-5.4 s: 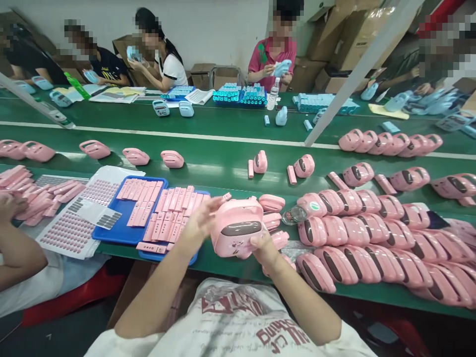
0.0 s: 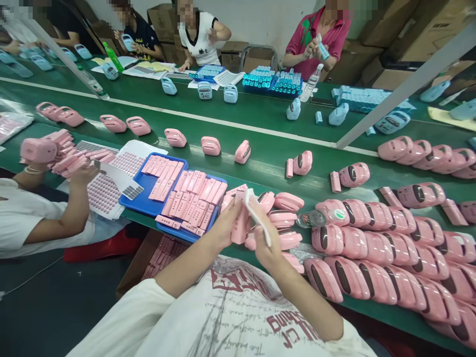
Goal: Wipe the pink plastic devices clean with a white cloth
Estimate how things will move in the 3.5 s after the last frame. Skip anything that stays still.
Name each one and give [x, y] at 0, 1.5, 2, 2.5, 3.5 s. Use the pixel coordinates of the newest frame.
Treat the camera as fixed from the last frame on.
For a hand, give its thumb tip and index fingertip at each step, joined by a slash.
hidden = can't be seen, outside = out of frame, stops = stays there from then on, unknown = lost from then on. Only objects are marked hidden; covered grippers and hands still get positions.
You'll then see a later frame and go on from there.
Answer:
white cloth: [257, 212] [272, 229] [271, 220] [237, 216] hidden
small pink toy microphone: [240, 220] hidden [216, 248] [228, 207] [241, 157]
left hand: [242, 197]/[249, 202] [224, 243]/[220, 245] [222, 238]/[220, 241] [215, 204]/[237, 202] [241, 152]/[240, 148]
right hand: [254, 227]/[244, 207] [281, 226]/[268, 227] [288, 212]/[274, 212] [233, 241]/[220, 228] unknown

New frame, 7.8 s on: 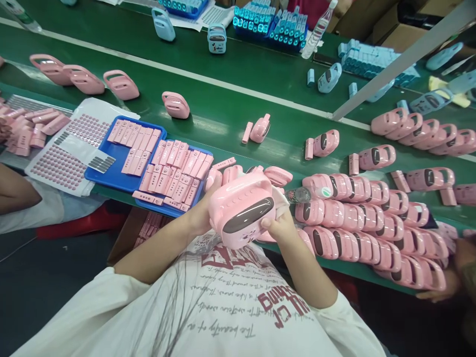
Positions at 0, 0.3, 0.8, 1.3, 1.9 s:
white cloth: [280, 202] [282, 211] [280, 204] [256, 193] [240, 194]
pink plastic speaker with handle: [242, 209] [246, 205] [245, 199] [240, 200] [225, 195]
left hand: [229, 173]/[258, 182] [236, 224]/[237, 182] [243, 219]/[240, 183] [245, 217]/[243, 185] [235, 205]/[220, 171]
right hand: [259, 222]/[255, 184] [254, 222]/[264, 189] [253, 213]/[261, 185] [242, 185]/[247, 200] [226, 212]/[216, 195]

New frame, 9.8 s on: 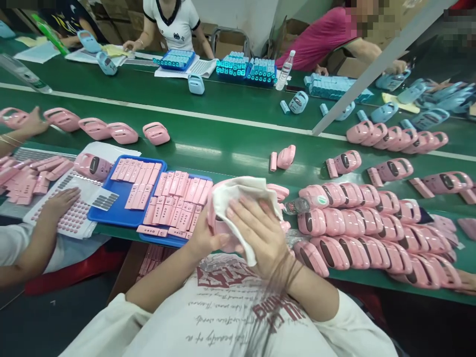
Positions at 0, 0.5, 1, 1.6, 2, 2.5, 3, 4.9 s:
white cloth: [244, 203] [274, 201] [297, 186] [247, 203] [250, 184] [249, 185] [233, 204] hidden
pink plastic speaker with handle: [223, 218] [238, 219] [235, 208] [236, 222] [237, 218] [234, 207] [233, 194] [177, 197]
left hand: [232, 236]/[233, 196] [233, 247]/[236, 193] [242, 234]/[230, 192] [236, 242]/[233, 199] [228, 243]/[228, 218] [224, 196]/[232, 192] [220, 191]/[239, 196] [171, 220]/[168, 202]
right hand: [244, 241]/[235, 205] [274, 235]/[263, 194] [331, 190]/[306, 173] [232, 196]/[250, 215] [269, 185]/[250, 187] [256, 197]/[237, 184] [232, 232]/[223, 220] unknown

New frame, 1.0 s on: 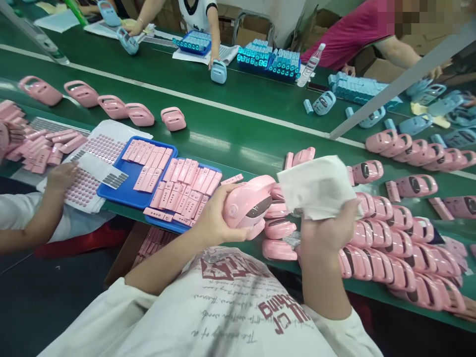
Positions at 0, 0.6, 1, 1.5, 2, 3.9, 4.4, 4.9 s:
white cloth: [316, 187] [263, 199] [267, 179] [267, 180] [245, 198] hidden [212, 196] [217, 188]
pink plastic speaker with handle: [248, 202] [247, 216] [248, 213] [248, 200] [246, 188] [187, 184] [194, 185] [195, 185]
left hand: [253, 229]/[245, 185] [244, 236]/[247, 193] [236, 236]/[240, 211] [238, 189]/[245, 186] [234, 183]/[252, 191] [179, 206]/[177, 188] [188, 212]/[182, 190] [194, 210]/[186, 189]
right hand: [356, 196]/[327, 175] [250, 190]/[264, 211] [288, 183]/[265, 183] [273, 193]/[254, 178] [241, 226]/[234, 212] unknown

